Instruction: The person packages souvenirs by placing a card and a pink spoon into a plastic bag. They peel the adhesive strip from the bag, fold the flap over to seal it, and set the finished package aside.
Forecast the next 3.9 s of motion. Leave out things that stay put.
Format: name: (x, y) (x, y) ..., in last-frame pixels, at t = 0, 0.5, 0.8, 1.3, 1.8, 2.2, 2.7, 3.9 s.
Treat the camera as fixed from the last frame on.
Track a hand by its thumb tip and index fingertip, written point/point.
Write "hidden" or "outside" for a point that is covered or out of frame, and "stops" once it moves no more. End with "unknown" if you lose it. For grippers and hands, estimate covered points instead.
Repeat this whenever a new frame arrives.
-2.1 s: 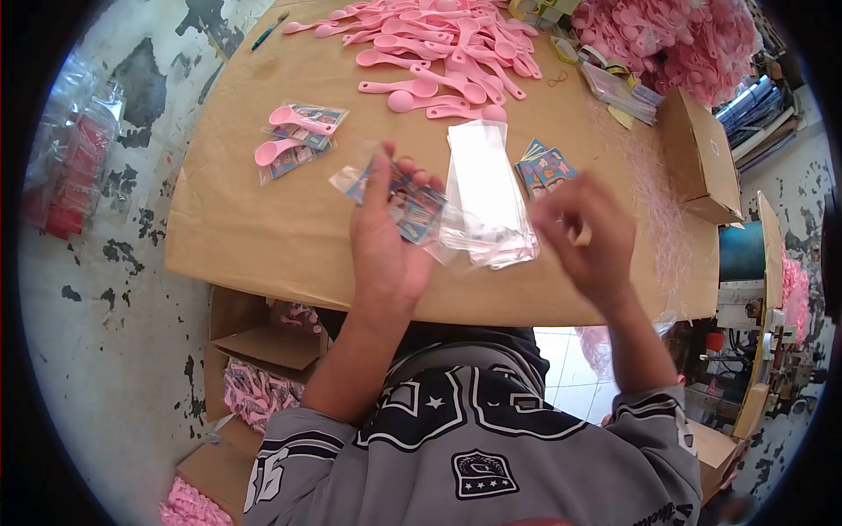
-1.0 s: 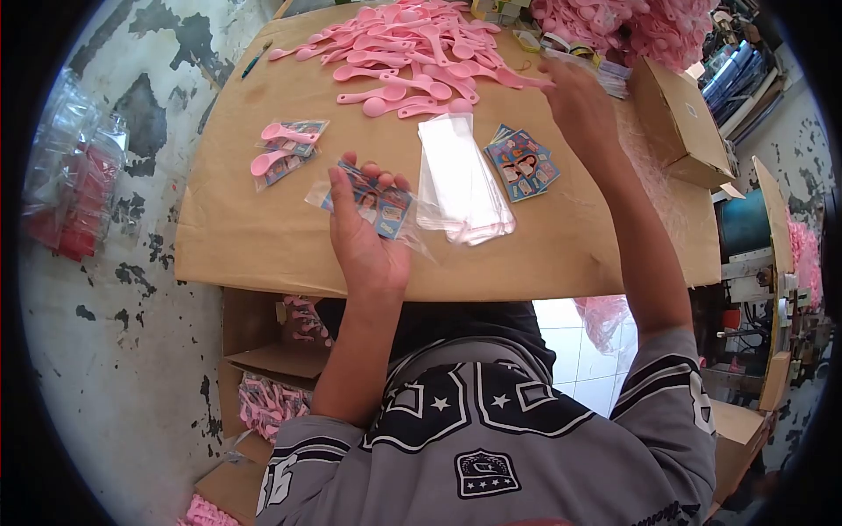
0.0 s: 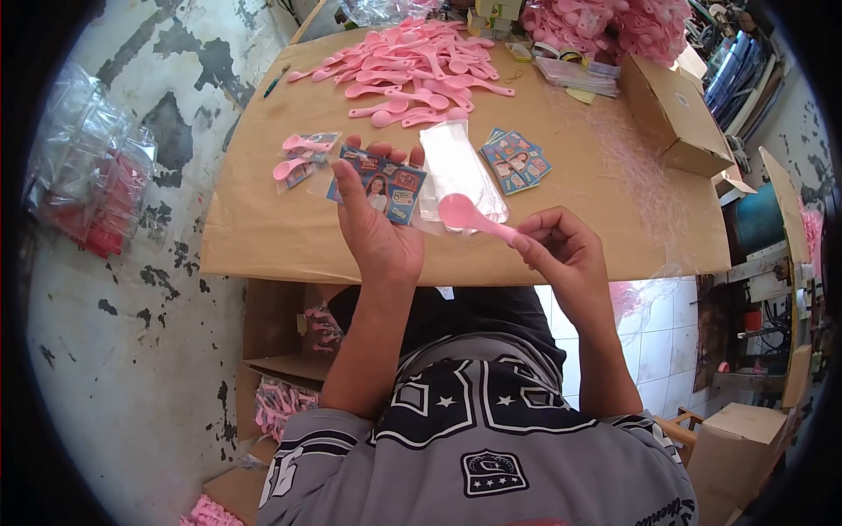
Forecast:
clear plastic bag with picture card: (382, 187) (404, 175) (450, 184) (439, 181) (475, 201) (469, 185) (481, 188) (464, 185)
pink plastic spoon: (479, 220) (452, 190) (441, 167) (426, 155) (466, 169) (473, 148) (489, 162) (463, 151)
left hand: (328, 168)/(353, 141) (355, 149)/(383, 126) (406, 146)/(436, 134) (408, 131)/(430, 124) (434, 147)/(464, 147) (473, 149)/(475, 135) (490, 176)/(478, 129) (457, 158)/(457, 141)
right hand: (521, 242)/(524, 234) (504, 223)/(504, 209) (488, 207)/(499, 196) (512, 206)/(510, 189) (488, 185)/(474, 159) (482, 169)/(492, 133) (500, 139)/(501, 117) (501, 157)/(497, 144)

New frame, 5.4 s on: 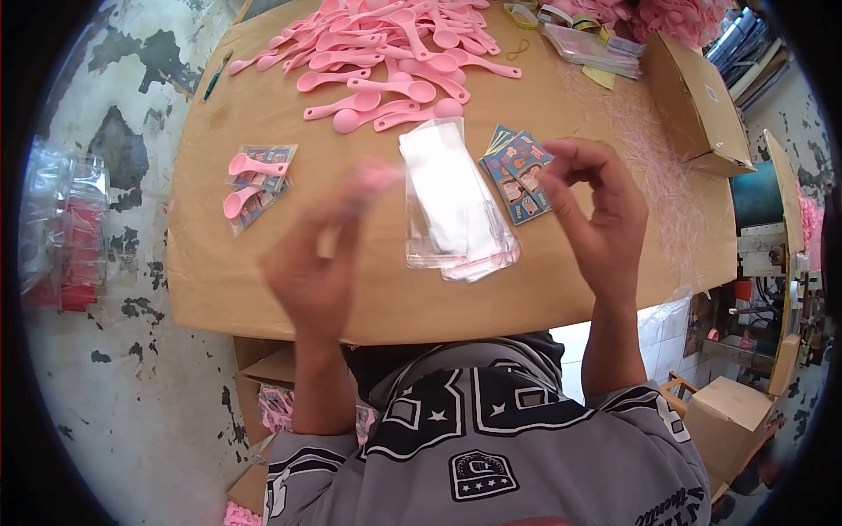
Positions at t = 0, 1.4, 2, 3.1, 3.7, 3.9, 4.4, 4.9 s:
clear plastic bag with picture card: (362, 191) (262, 127) stops
pink plastic spoon: (372, 179) (257, 126) stops
clear plastic bag: (438, 204) (422, 243) (403, 259) (412, 265) (405, 200) (436, 213) (439, 231) (434, 241)
blue picture card: (521, 176) (498, 201) (459, 219) (484, 223) (485, 240) (481, 227) (468, 198) (397, 256)
left hand: (355, 210)/(356, 172) (418, 219)/(395, 204) (381, 253)/(364, 209) (313, 229)/(309, 205) (422, 212)/(414, 188) (445, 214)/(437, 189) (478, 220)/(460, 171) (387, 208)/(367, 142)
right hand: (544, 183)/(549, 151) (511, 206)/(509, 202) (478, 221)/(487, 225) (499, 221)/(499, 212) (508, 236)/(503, 223) (518, 229)/(512, 209) (504, 206)/(499, 194) (456, 245)/(465, 230)

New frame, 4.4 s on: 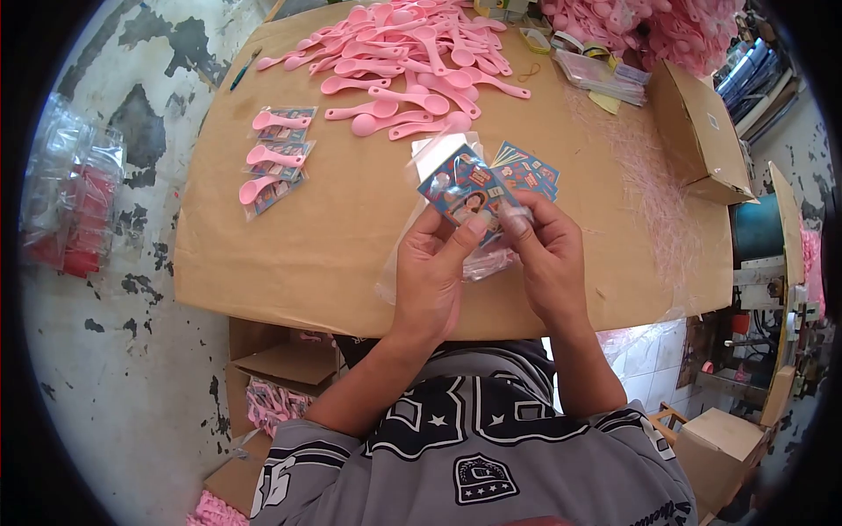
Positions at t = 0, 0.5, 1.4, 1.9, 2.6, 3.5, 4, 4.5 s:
clear plastic bag: (441, 230) (435, 237) (354, 220) (335, 218) (416, 223) (438, 252) (463, 251) (479, 261)
blue picture card: (468, 195) (437, 231) (345, 214) (321, 210) (405, 215) (426, 230) (461, 261) (475, 274)
pink plastic spoon: (497, 83) (497, 83) (495, 83) (533, 138) (398, 213) (418, 217) (468, 221) (489, 240)
left hand: (477, 221)/(465, 177) (396, 200)/(383, 141) (293, 185)/(319, 159) (260, 198)/(290, 160) (351, 184)/(395, 159) (399, 185)/(451, 173) (472, 219)/(475, 186) (492, 244)/(478, 180)
right hand: (501, 211)/(498, 200) (455, 241)/(464, 230) (519, 89)/(519, 74) (559, 160)/(559, 154) (451, 254)/(470, 227) (455, 247)/(420, 231) (477, 242)/(489, 181) (510, 200)/(516, 172)

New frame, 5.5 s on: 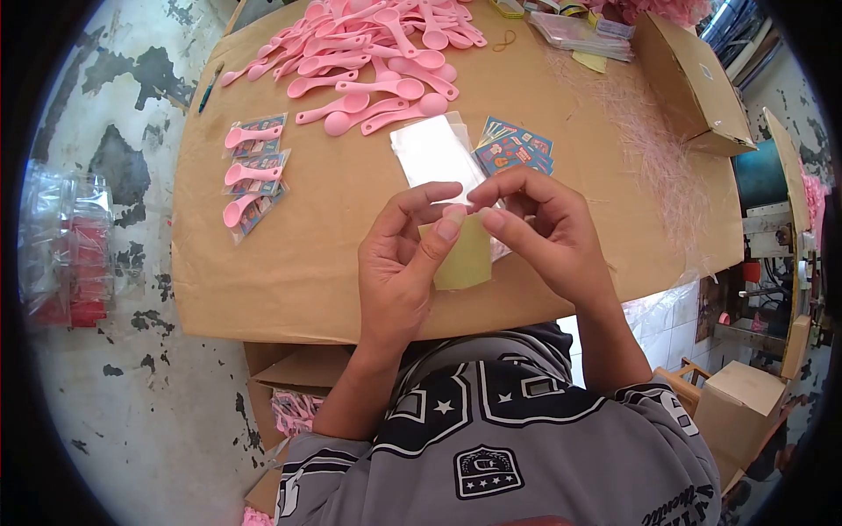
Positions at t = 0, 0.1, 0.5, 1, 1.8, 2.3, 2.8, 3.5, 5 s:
clear plastic bag: (460, 247) (464, 243) (474, 245) (477, 254) (230, 177) (218, 172) stops
blue picture card: (460, 252) (464, 248) (474, 250) (477, 255) (230, 177) (221, 171) stops
pink plastic spoon: (455, 212) (456, 207) (468, 207) (465, 216) (227, 177) (215, 174) stops
clear plastic bag: hidden hidden hidden hidden (411, 254) (413, 230) (380, 247) (363, 207) (399, 253)
blue picture card: (514, 154) (514, 154) (514, 154) (514, 154) (514, 154) (519, 170) (548, 147) (442, 227) (408, 236)
left hand: (448, 221)/(451, 189) (448, 220)/(451, 188) (446, 219)/(453, 199) (432, 253)/(432, 234) (277, 222)/(263, 182) (388, 227)/(374, 223) (353, 248)/(344, 225) (354, 201)/(317, 172) (359, 201)/(338, 141)
right hand: (494, 209)/(483, 203) (489, 211)/(482, 203) (507, 207)/(495, 200) (495, 226)/(487, 219) (514, 194)/(516, 176) (535, 182)/(557, 167) (557, 155)/(567, 154) (459, 233)/(455, 226) (426, 240)/(432, 242)

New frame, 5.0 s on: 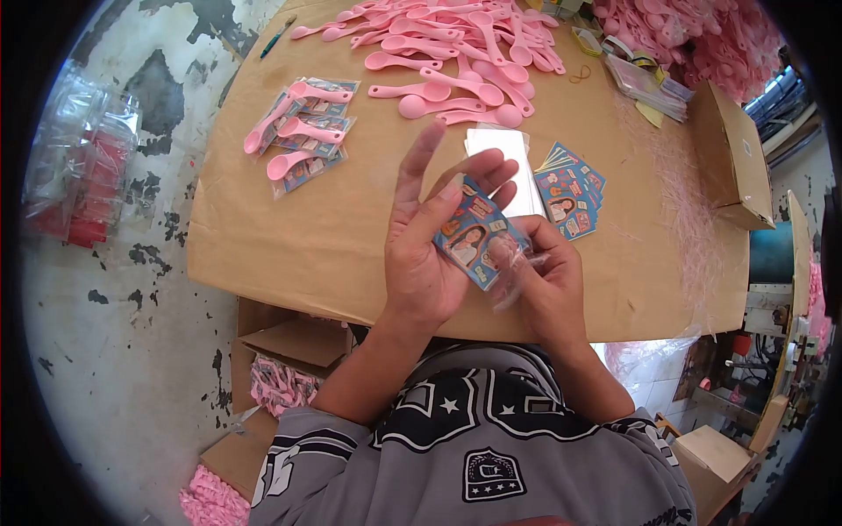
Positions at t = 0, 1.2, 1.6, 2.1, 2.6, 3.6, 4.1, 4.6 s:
clear plastic bag: (489, 247) (385, 230) (410, 235) (393, 217) (435, 233) (489, 249) (601, 258) (526, 265)
blue picture card: (476, 234) (373, 219) (397, 224) (374, 207) (415, 221) (470, 223) (555, 248) (521, 272)
pink plastic spoon: (464, 84) (464, 84) (442, 77) (525, 107) (460, 233) (463, 210) (575, 236) (537, 234)
left hand: (451, 187)/(437, 123) (334, 179)/(355, 172) (372, 182)/(396, 176) (326, 178)/(353, 161) (363, 188)/(402, 166) (440, 169)/(490, 158) (466, 184)/(502, 169) (545, 241)/(523, 170)
right hand: (498, 242)/(499, 245) (593, 110)/(591, 99) (436, 82)/(420, 62) (583, 106)/(590, 102) (531, 272)/(533, 259) (567, 247)/(554, 220) (560, 258)/(563, 223) (580, 216)/(600, 183)

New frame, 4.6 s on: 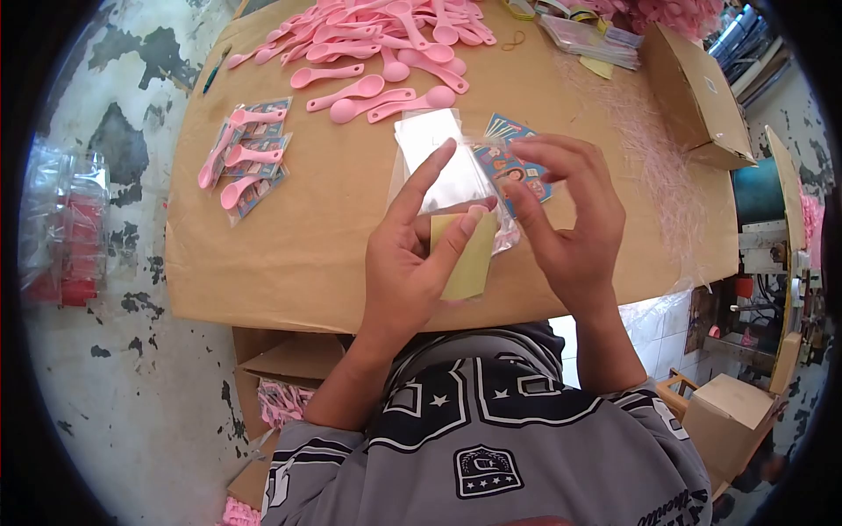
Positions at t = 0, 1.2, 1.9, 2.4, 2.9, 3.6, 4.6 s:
clear plastic bag: (464, 247) (452, 241) (469, 244) (478, 252) (477, 227) (255, 159) (255, 159)
blue picture card: (463, 255) (451, 247) (469, 247) (478, 252) (477, 230) (258, 162) (258, 162)
pink plastic spoon: (476, 212) (456, 204) (466, 211) (469, 213) (469, 208) (251, 157) (251, 157)
clear plastic bag: hidden hidden (411, 181) (411, 181) (411, 181) (411, 181) (403, 208)
blue picture card: (517, 167) (517, 167) (517, 167) (517, 167) (517, 167) (518, 168) (542, 167)
left hand: (476, 218)/(444, 149) (445, 209)/(447, 178) (441, 219)/(447, 196) (424, 232)/(432, 227) (463, 252)/(455, 190) (397, 206)/(369, 205) (389, 203)/(368, 215)
right hand: (511, 184)/(523, 144) (516, 198)/(509, 174) (498, 207)/(490, 200) (515, 211)/(505, 216) (494, 211)/(505, 147) (522, 184)/(549, 166) (557, 181)/(556, 177)

